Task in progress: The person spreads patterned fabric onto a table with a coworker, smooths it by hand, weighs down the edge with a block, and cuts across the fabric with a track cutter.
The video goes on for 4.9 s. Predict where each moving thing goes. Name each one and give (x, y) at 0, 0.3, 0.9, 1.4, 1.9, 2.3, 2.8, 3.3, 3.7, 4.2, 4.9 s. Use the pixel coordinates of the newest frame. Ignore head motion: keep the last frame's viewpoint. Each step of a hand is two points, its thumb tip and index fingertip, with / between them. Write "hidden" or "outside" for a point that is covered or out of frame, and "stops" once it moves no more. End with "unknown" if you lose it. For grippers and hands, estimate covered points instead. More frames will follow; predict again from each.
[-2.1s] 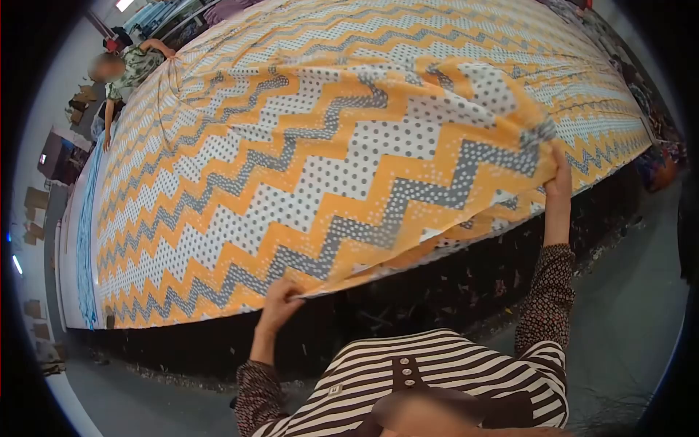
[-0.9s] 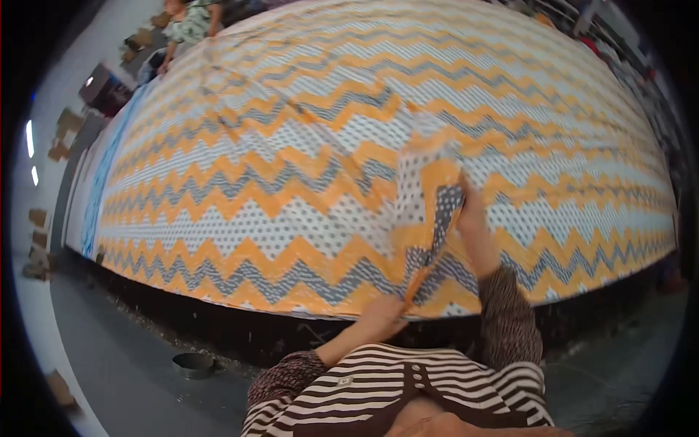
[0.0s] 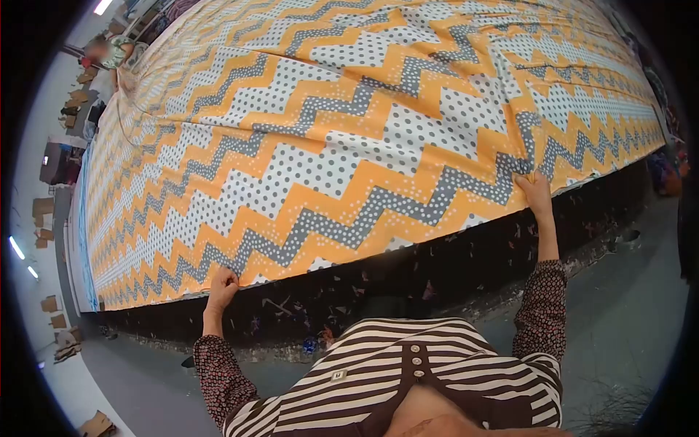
orange chevron fabric: (349, 142) (392, 108) (496, 73) (534, 87) (455, 90) (493, 59) (564, 72) (577, 94) (586, 96) (603, 98) (562, 66)
left hand: (234, 285)/(234, 284) (285, 249)/(287, 248) (497, 218)/(494, 207) (482, 219)/(482, 216) (520, 196)/(518, 192) (599, 180)/(603, 169) (601, 177)/(598, 164) (598, 180)/(596, 176) (595, 179)/(595, 172) (582, 157)/(575, 156) (631, 154)/(630, 151)
right hand: (517, 177)/(519, 177) (516, 180)/(523, 180) (581, 66)/(572, 58) (613, 154)/(610, 149) (605, 166)/(610, 169) (605, 143)/(600, 141) (632, 86)/(626, 79) (644, 124)/(638, 119) (644, 143)/(642, 142) (640, 152)/(638, 153) (632, 155)/(633, 159)

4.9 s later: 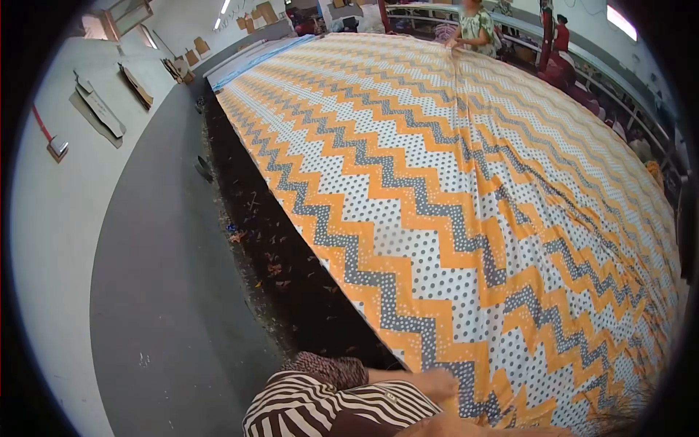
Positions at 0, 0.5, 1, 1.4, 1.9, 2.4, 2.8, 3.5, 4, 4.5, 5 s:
orange chevron fabric: (448, 208) (500, 257) (539, 340) (552, 379) (568, 389) (607, 421) (600, 428) (602, 408) hidden (615, 380) (627, 406)
left hand: (444, 390)/(447, 387) (453, 412)/(455, 405) (443, 404)/(446, 400) (445, 409)/(446, 404) outside/(476, 432) outside outside outside unknown
right hand: (475, 426)/(472, 432) (608, 372)/(607, 359) outside outside outside unknown

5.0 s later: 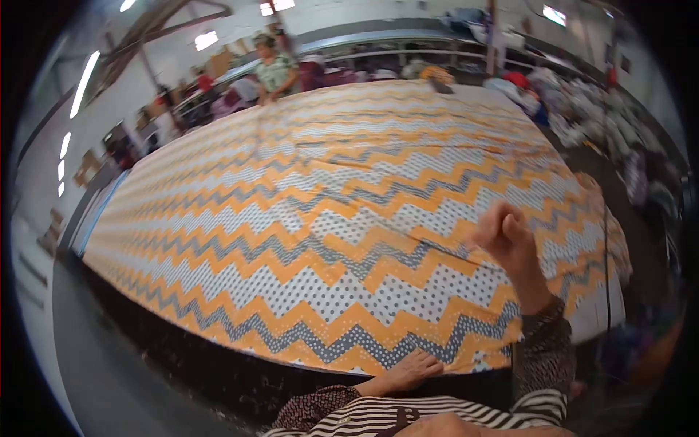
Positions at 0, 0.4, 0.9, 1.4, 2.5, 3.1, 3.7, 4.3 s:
orange chevron fabric: (349, 229) (379, 244) (405, 249) (498, 253) (455, 278) (461, 283) (477, 290) (443, 288)
left hand: (429, 375)/(440, 368) (429, 375)/(441, 368) (428, 376)/(441, 368) (430, 380)/(443, 366) (433, 377)/(438, 361) (431, 376)/(435, 365) (431, 376)/(429, 369) (368, 367)/(365, 364)

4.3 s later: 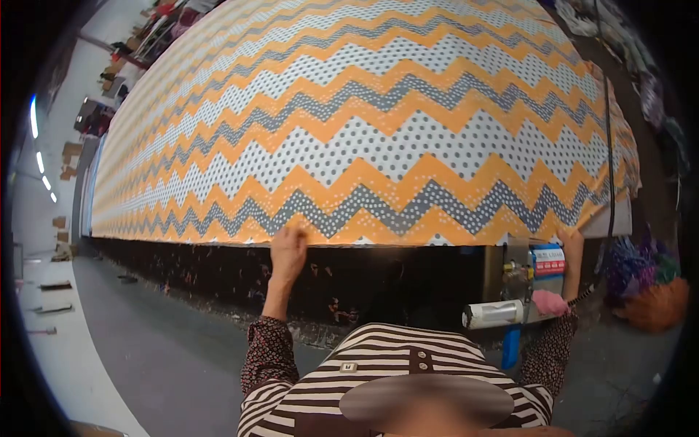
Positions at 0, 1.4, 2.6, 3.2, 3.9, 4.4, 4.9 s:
orange chevron fabric: (349, 131) (281, 46) stops
orange chevron fabric: hidden hidden hidden hidden (557, 71) (547, 59) (559, 72)
track cutter with blue handle: (525, 286) (525, 286) (540, 256) outside outside stops
long metal cutter rail: (494, 273) (494, 273) (494, 273) (494, 273) (494, 273) (480, 73) (461, 31)
left hand: (308, 237)/(304, 234) (467, 261)/(489, 241) (467, 257)/(487, 240) (467, 247)/(486, 233) (467, 254)/(487, 237) (479, 266)/(494, 252) (479, 227)/(490, 225)
right hand: (560, 230)/(559, 221) (564, 266)/(562, 267) (511, 319)/(527, 304) (478, 18)/(497, 7) (532, 185)/(534, 189) (533, 183)/(536, 187) (553, 179)/(556, 177)

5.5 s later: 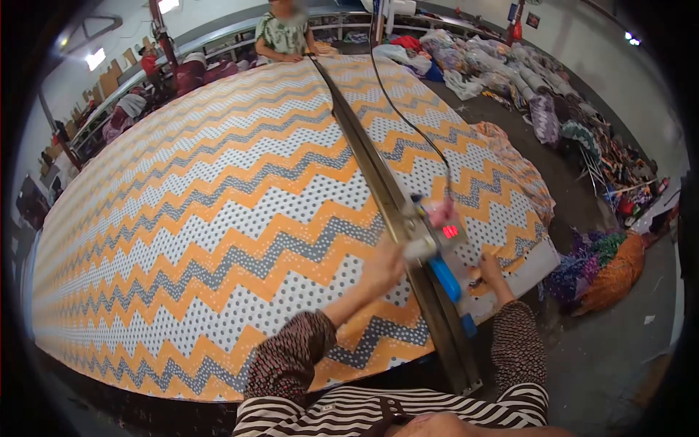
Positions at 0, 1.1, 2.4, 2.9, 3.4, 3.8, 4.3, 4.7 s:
orange chevron fabric: (470, 180) (469, 189) (177, 242) (87, 293) (80, 264) (57, 282) (39, 296) (35, 304)
track cutter with blue handle: (431, 240) (493, 371) hidden hidden hidden hidden hidden hidden
left hand: (403, 262)/(403, 245) (433, 269)/(445, 271) (133, 383)/(124, 374) (114, 400)/(111, 394) (94, 404)/(94, 401) (91, 405)/(91, 402) unknown
right hand: (480, 258)/(482, 258) (440, 305)/(441, 307) (191, 298)/(192, 298) (87, 334)/(85, 328) (102, 307)/(102, 307) (69, 301)/(70, 302) (49, 309)/(50, 312) (43, 314)/(44, 316)

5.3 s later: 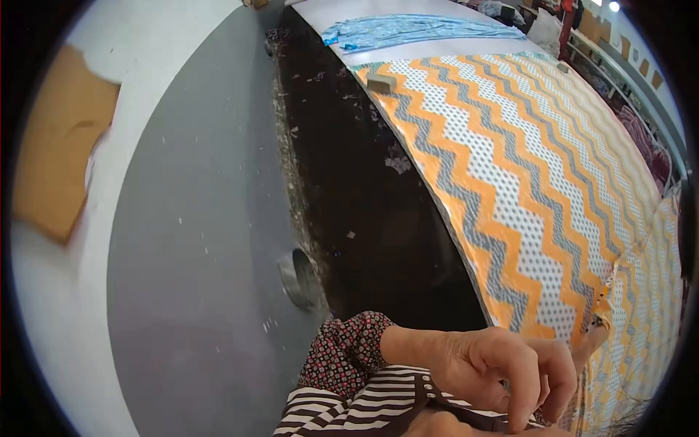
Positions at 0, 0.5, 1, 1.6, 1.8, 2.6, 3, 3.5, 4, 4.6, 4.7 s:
orange chevron fabric: (639, 317) (606, 211) (485, 57) (477, 50) (478, 45) (507, 86) (495, 66) (485, 71) (466, 64) (470, 74) (470, 71)
gray weight block: (381, 83) (381, 83) (385, 81) (365, 51) stops
left hand: (511, 405)/(520, 429) (408, 103)/(410, 96) (377, 88)/(388, 75) (364, 52)/(365, 43) (367, 53)/(369, 45) (402, 60)/(411, 66) (394, 70)/(404, 76) (378, 69)/(385, 74) (388, 49)/(396, 52) (376, 67)/(383, 73) (380, 62)/(387, 67)
right hand: (589, 288)/(584, 287) (559, 194)/(555, 192) (433, 70)/(430, 70) (413, 73)/(418, 71) (409, 66)/(416, 65) (510, 156)/(511, 159) (428, 76)/(432, 78) (452, 105)/(454, 105) (400, 92)/(395, 96) (469, 124)/(470, 122) (476, 129)/(478, 125)

